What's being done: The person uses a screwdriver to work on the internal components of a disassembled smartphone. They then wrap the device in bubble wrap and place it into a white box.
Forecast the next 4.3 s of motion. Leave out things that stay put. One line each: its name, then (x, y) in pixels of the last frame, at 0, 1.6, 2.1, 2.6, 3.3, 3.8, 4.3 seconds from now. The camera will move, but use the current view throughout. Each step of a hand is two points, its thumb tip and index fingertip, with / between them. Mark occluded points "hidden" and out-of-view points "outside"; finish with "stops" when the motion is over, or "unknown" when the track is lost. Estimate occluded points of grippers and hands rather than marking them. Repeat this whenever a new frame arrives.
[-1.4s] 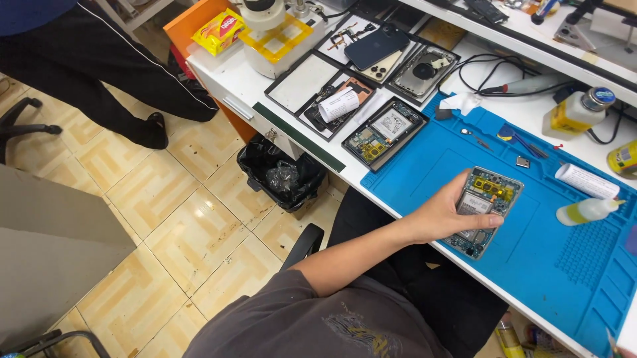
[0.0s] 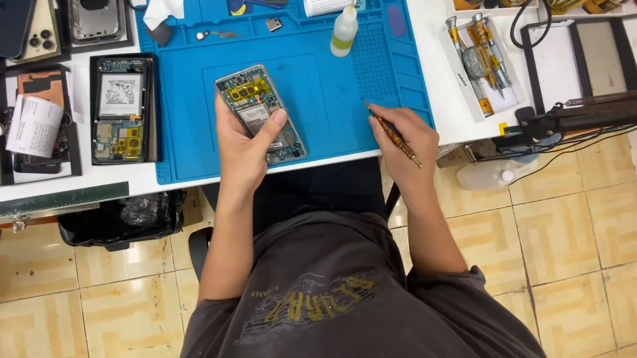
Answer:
disassembled smartphone with silver frame: (260, 115) (242, 125) (254, 112) (264, 112) (262, 112) (265, 114) (241, 113)
orange patterned precision screwdriver: (394, 136) outside hidden hidden hidden hidden outside
left hand: (283, 113)/(229, 71) (244, 123)/(234, 78) (278, 98)/(233, 64) (284, 108)/(236, 66) (278, 105)/(257, 77) (287, 107)/(244, 68) (250, 104)/(226, 76)
right hand: (371, 116)/(368, 104) outside unknown

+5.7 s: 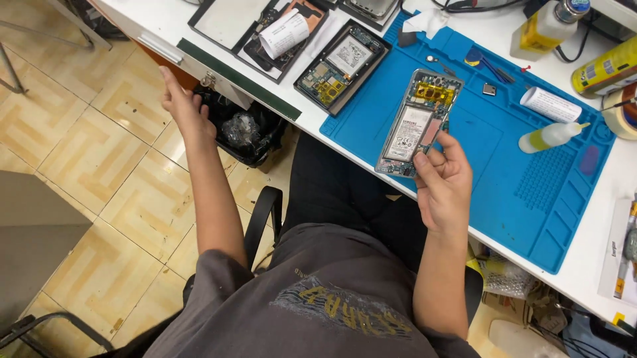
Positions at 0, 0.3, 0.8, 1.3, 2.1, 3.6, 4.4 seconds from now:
disassembled smartphone with silver frame: (419, 124) (421, 95) (429, 97) (425, 99) (423, 100) (536, 171) outside
white drawer with handle and key: (171, 58) (169, 54) (120, 110) (254, 77) stops
bubble wrap sleeve: hidden hidden (145, 79) (145, 79) (138, 81) (457, 150) (466, 178)
left hand: (163, 68)/(173, 90) (176, 54)/(196, 73) (127, 101)/(79, 96) (147, 80)/(106, 73) (96, 61)/(107, 54) (452, 177)/(468, 113) (456, 220)/(474, 133)
right hand: (419, 157)/(433, 129) (415, 132)/(429, 110) (421, 129)/(438, 104) (418, 130)/(438, 108) (419, 131)/(437, 110) (526, 185)/(535, 170) outside/(615, 205)

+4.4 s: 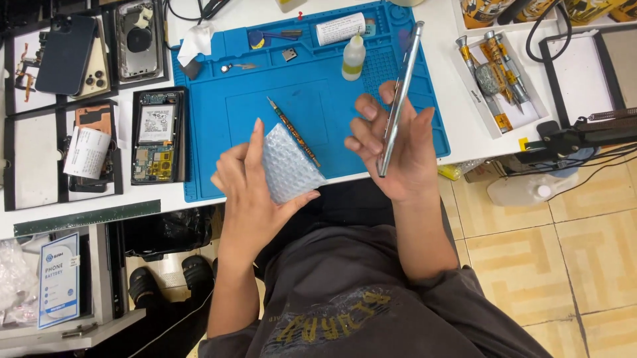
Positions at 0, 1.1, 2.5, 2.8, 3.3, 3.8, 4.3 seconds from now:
disassembled smartphone with silver frame: (400, 99) (400, 115) (288, 138) (295, 142) (316, 147) (288, 159) (289, 166)
bubble wrap sleeve: (289, 164) (303, 184) (297, 223) (294, 218) (307, 199) (291, 218) (290, 221)
left hand: (319, 195)/(257, 129) (329, 202)/(297, 150) (295, 222)/(309, 176) (299, 221)/(310, 185) (335, 209)/(299, 157) (272, 205)/(331, 169) (249, 210)/(337, 178)
right hand: (428, 112)/(388, 102) (436, 118)/(344, 83) (251, 171)/(308, 78) (262, 168)/(302, 77) (314, 179)/(313, 87) (306, 129)/(286, 98) (302, 138)/(285, 109)

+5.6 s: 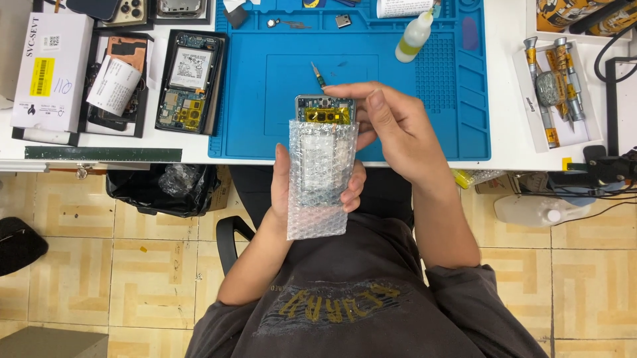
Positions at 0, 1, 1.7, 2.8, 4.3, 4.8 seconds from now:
disassembled smartphone with silver frame: (324, 149) (304, 175) (267, 198) (281, 190) (287, 203) (257, 177)
bubble wrap sleeve: (320, 180) (305, 180) (268, 202) (280, 193) (286, 205) (258, 174)
left hand: (281, 146)/(358, 144) (270, 145)/(338, 148) (227, 169)/(280, 163) (250, 210)/(305, 184) (274, 217)/(317, 179) (285, 202)/(234, 159)
right hand: (368, 98)/(329, 93) (326, 134)/(306, 124) (283, 141)/(279, 137) (298, 135)/(295, 132) (301, 165)/(294, 163) (308, 178)/(305, 142)

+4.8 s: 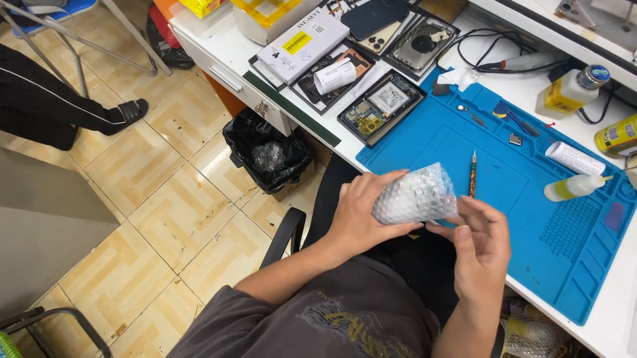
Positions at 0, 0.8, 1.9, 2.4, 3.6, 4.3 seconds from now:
disassembled smartphone with silver frame: (413, 197) (439, 165) (432, 164) (432, 165) (445, 159) (291, 42)
bubble wrap sleeve: (415, 196) (440, 165) (431, 164) (430, 165) (449, 157) (292, 43)
white box with yellow label: (303, 45) (298, 50) (349, 71) (419, 92) (523, 226) (498, 214)
left hand: (418, 228)/(407, 174) (302, 81)/(253, 42) (342, 84)/(306, 53) (359, 107)/(436, 149) (434, 184)/(443, 119) (304, 50)/(290, 23)
right hand: (460, 224)/(466, 199) (479, 160)/(483, 150) (457, 154)/(469, 154) (460, 157)/(475, 154) (540, 242)/(525, 219) (510, 229)/(505, 203)

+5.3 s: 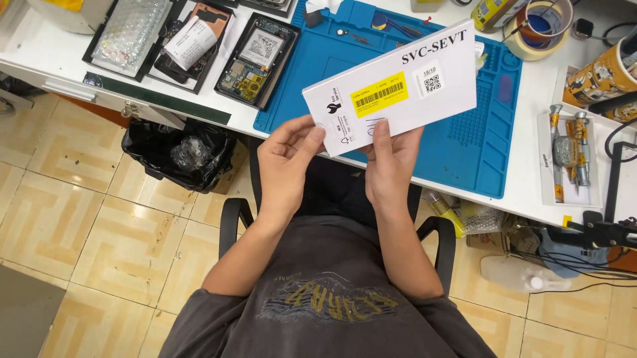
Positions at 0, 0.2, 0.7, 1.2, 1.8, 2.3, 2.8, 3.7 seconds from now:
white box with yellow label: (391, 89) (390, 91) (323, 88) (337, 117) (344, 117) (340, 113) (341, 104) (315, 115)
left hand: (321, 130)/(316, 115) (318, 128)/(317, 116) (288, 126)/(260, 107) (304, 98)/(302, 82) (307, 105)/(303, 101) (316, 120)/(305, 101) (371, 101)/(315, 102) (357, 123)/(310, 120)
right hand: (382, 121)/(402, 97) (379, 125)/(406, 100) (351, 139)/(353, 124) (615, 200)/(618, 185) (613, 166)/(602, 170) (599, 182)/(577, 175) (617, 170)/(609, 156) (389, 108)/(386, 91)

